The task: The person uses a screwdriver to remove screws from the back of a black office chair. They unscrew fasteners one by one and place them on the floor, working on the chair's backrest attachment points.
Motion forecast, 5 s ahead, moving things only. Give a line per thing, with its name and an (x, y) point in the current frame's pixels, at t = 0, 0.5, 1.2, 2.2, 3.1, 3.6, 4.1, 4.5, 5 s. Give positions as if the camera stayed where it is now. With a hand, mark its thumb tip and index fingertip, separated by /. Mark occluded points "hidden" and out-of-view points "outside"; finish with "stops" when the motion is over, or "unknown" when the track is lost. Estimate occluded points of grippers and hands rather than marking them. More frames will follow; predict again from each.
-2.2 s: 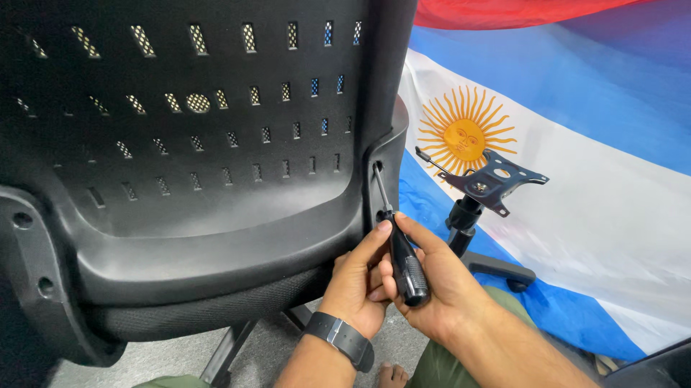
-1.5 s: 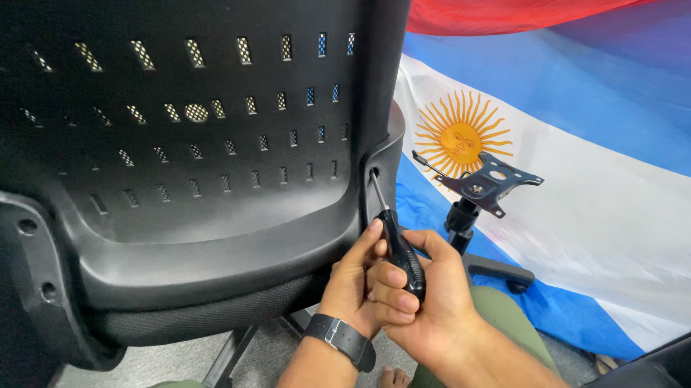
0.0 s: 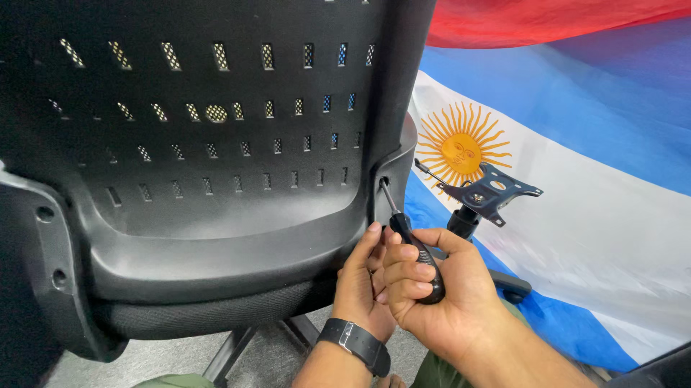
black-handled screwdriver: (409, 239) (410, 218) (402, 247) (403, 251) (406, 243) (415, 238) (406, 245) (403, 249) (395, 243)
left hand: (373, 225)/(390, 238) (376, 232)/(393, 235) (376, 239)/(384, 252) (383, 233)/(380, 258) (378, 225)/(386, 242) (380, 230)/(389, 240) (379, 223)/(385, 246) (380, 228)/(382, 253) (377, 225)/(373, 249)
right hand: (416, 230)/(399, 235) (425, 214)/(420, 226) (407, 232)/(388, 240) (410, 236)/(387, 251) (410, 227)/(395, 247) (420, 232)/(412, 247) (420, 243)/(395, 253) (413, 244)/(385, 257) (417, 242)/(378, 261)

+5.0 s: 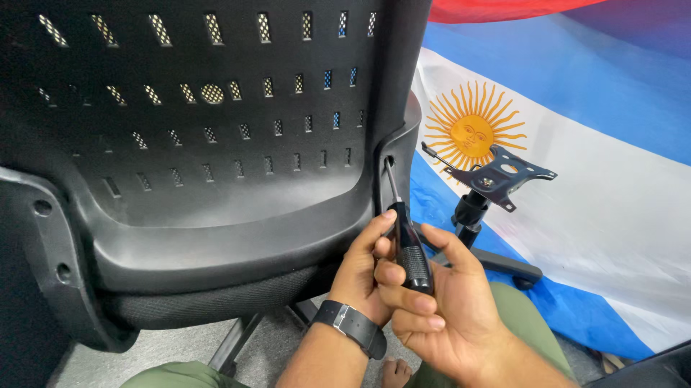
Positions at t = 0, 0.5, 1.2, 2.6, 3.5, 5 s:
black-handled screwdriver: (405, 232) (421, 209) (421, 220) (420, 205) (419, 198) (416, 181)
left hand: (386, 214)/(382, 238) (375, 217)/(382, 228) (392, 213)/(397, 226) (384, 227)/(374, 246) (382, 226)/(375, 243) (394, 237)/(375, 237)
right hand: (428, 231)/(388, 251) (432, 200)/(401, 214) (431, 218)/(415, 241) (421, 206)/(419, 216) (425, 206)/(422, 181) (419, 200)/(424, 166)

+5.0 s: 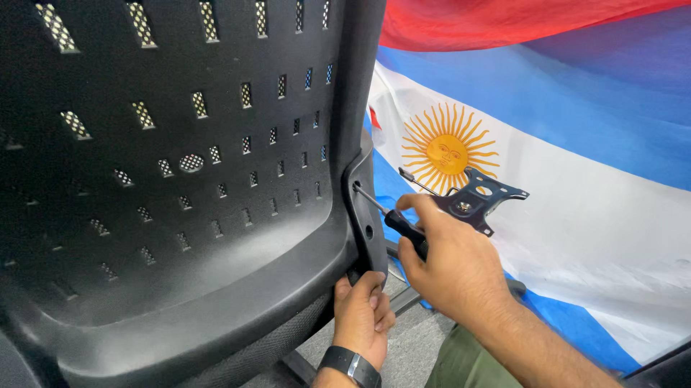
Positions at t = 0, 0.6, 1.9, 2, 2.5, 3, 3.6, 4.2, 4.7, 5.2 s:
black-handled screwdriver: (399, 224) (401, 220) (394, 221) (397, 223) (402, 228) (397, 225) (390, 235) (394, 236) (403, 230) (401, 222)
right hand: (405, 243)/(405, 208) (423, 216)/(419, 228) (404, 228)/(393, 220) (388, 225)/(387, 197) (417, 225)/(410, 233) (410, 233)/(401, 222) (409, 238)/(399, 237) (394, 251)/(395, 227) (416, 221)/(401, 236) (412, 214)/(408, 224)

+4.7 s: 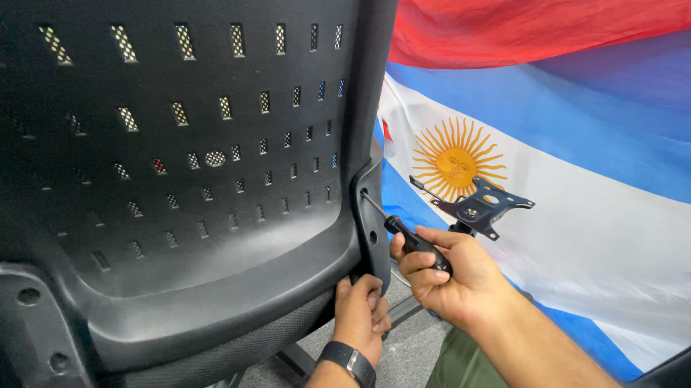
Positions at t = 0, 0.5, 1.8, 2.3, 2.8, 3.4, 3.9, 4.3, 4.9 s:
black-handled screwdriver: (405, 234) (404, 226) (405, 219) (402, 229) (402, 233) (401, 228) (397, 223) (399, 231) (405, 223)
right hand: (418, 226)/(403, 239) (414, 219)/(411, 229) (408, 231)/(399, 218) (412, 240)/(409, 231) (414, 228)/(407, 234) (400, 246)/(396, 222) (409, 226)/(402, 226) (409, 253)/(399, 223) (411, 214)/(408, 224)

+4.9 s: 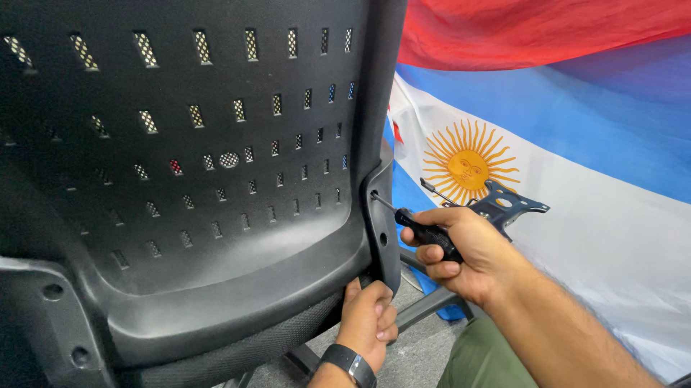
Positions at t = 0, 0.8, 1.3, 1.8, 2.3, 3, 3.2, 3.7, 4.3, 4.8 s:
left hand: (389, 290)/(373, 274) (378, 276)/(372, 285) (385, 288)/(368, 281) (361, 254)/(358, 291) (345, 257)/(364, 294) (347, 258)/(364, 293) (351, 261)/(363, 286) (359, 266)/(367, 283) (359, 267)/(369, 293) (372, 283)/(368, 285)
right hand: (420, 215)/(416, 225) (429, 217)/(407, 228) (417, 246)/(413, 222) (434, 228)/(421, 234) (421, 224)/(410, 236) (431, 216)/(421, 227) (431, 211)/(421, 226) (426, 248)/(406, 225) (424, 217)/(415, 223) (425, 249)/(415, 220)

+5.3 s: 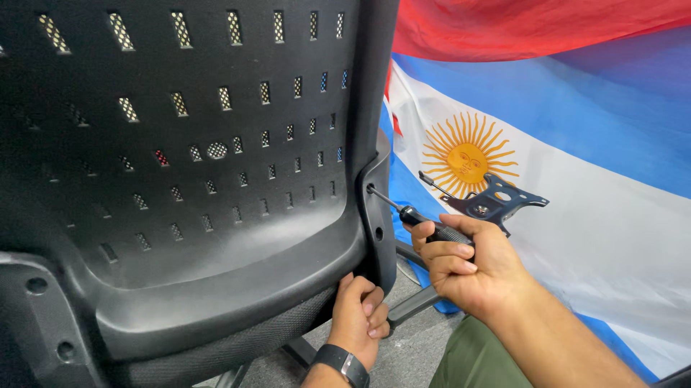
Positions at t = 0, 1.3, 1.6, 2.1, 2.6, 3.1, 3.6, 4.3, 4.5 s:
black-handled screwdriver: (418, 221) (413, 221) (414, 223) (423, 241) (420, 271) (426, 269) (410, 277) (399, 265) (405, 253)
left hand: (371, 283)/(364, 274) (380, 291)/(363, 261) (380, 293)/(363, 262) (374, 301)/(345, 262) (362, 277)/(358, 298) (377, 289)/(369, 291) (385, 246)/(362, 219) (386, 229)/(371, 235) (381, 226)/(382, 232)
right hand: (444, 214)/(428, 225) (422, 214)/(413, 229) (427, 239)/(408, 208) (427, 259)/(416, 231) (423, 270)/(398, 270) (425, 262)/(402, 264) (415, 271)/(390, 277) (403, 259)/(379, 270) (410, 244)/(381, 249)

